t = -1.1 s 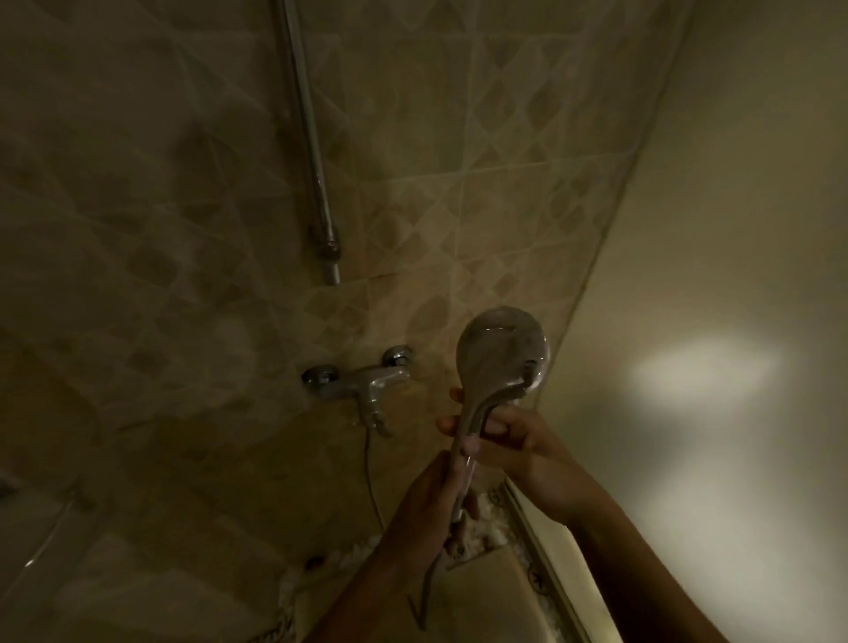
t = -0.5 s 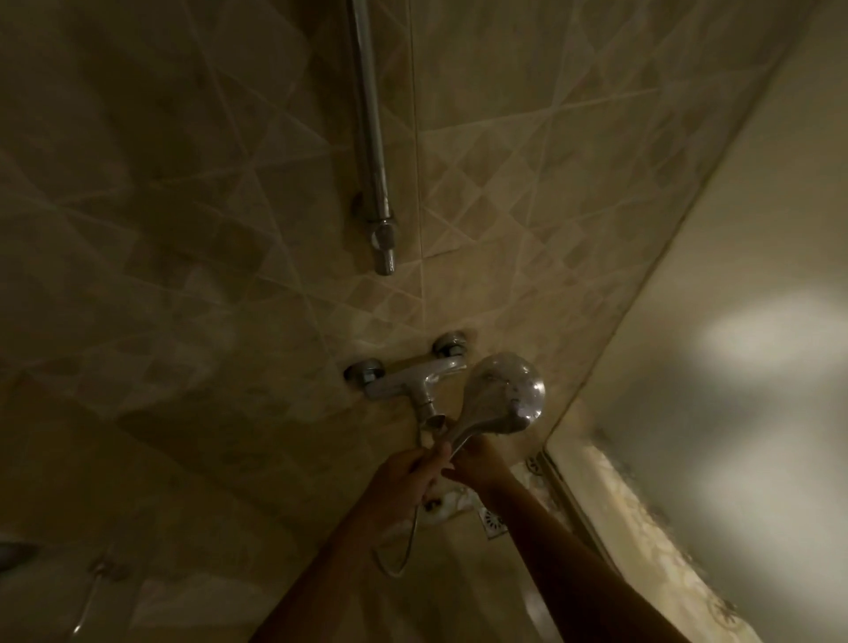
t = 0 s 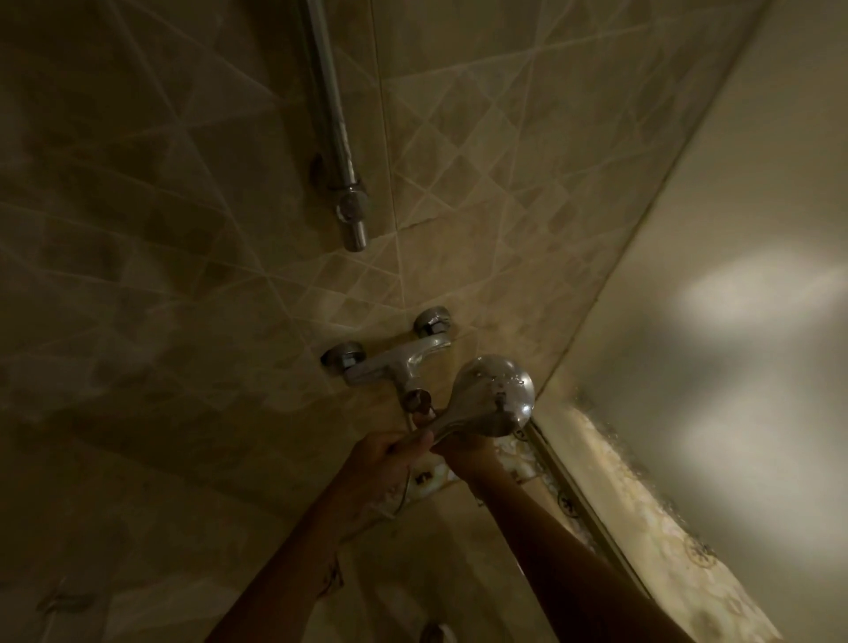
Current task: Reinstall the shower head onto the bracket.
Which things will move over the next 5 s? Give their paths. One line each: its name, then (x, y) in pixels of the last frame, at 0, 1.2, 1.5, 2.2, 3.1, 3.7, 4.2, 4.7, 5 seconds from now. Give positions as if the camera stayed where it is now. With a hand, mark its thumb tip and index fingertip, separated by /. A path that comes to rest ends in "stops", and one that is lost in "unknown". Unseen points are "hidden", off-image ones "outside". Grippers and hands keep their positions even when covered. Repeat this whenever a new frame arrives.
chrome handheld shower head with hose: (480, 404) (479, 392) (523, 343) (749, 58) hidden hidden hidden hidden hidden
left hand: (431, 429)/(406, 462) (433, 419)/(416, 460) (473, 391)/(480, 434) (596, 330)/(606, 359) unknown
right hand: (435, 443)/(434, 438) (445, 427)/(436, 412) (480, 400)/(462, 359) (614, 172)/(599, 171) unknown

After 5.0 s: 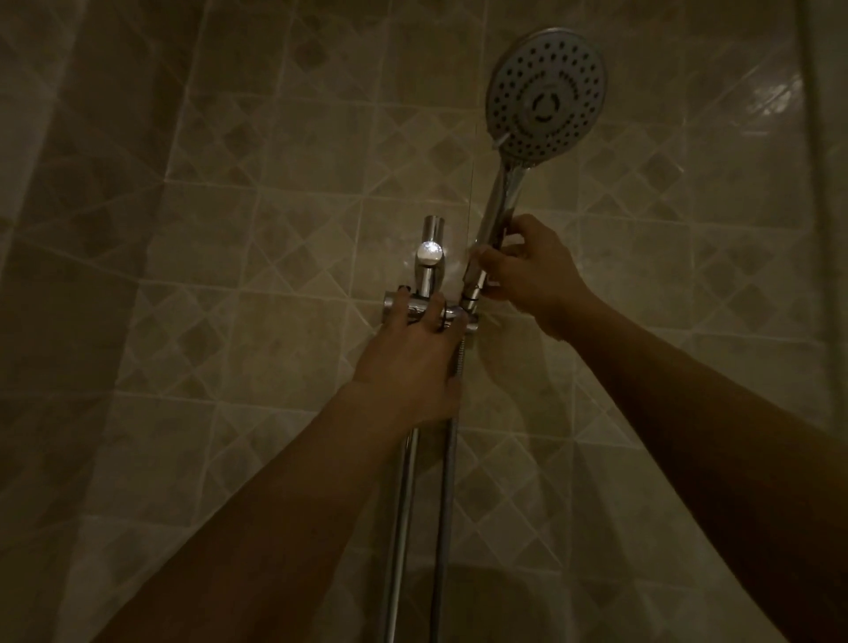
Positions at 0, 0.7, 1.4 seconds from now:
chrome handheld shower head with hose: (526, 146) (501, 180) (508, 182)
left hand: (463, 380)/(457, 321) (459, 377)/(457, 316) (470, 422)/(445, 323)
right hand: (472, 248)/(485, 237) (465, 276)/(482, 255) (482, 345)/(499, 321)

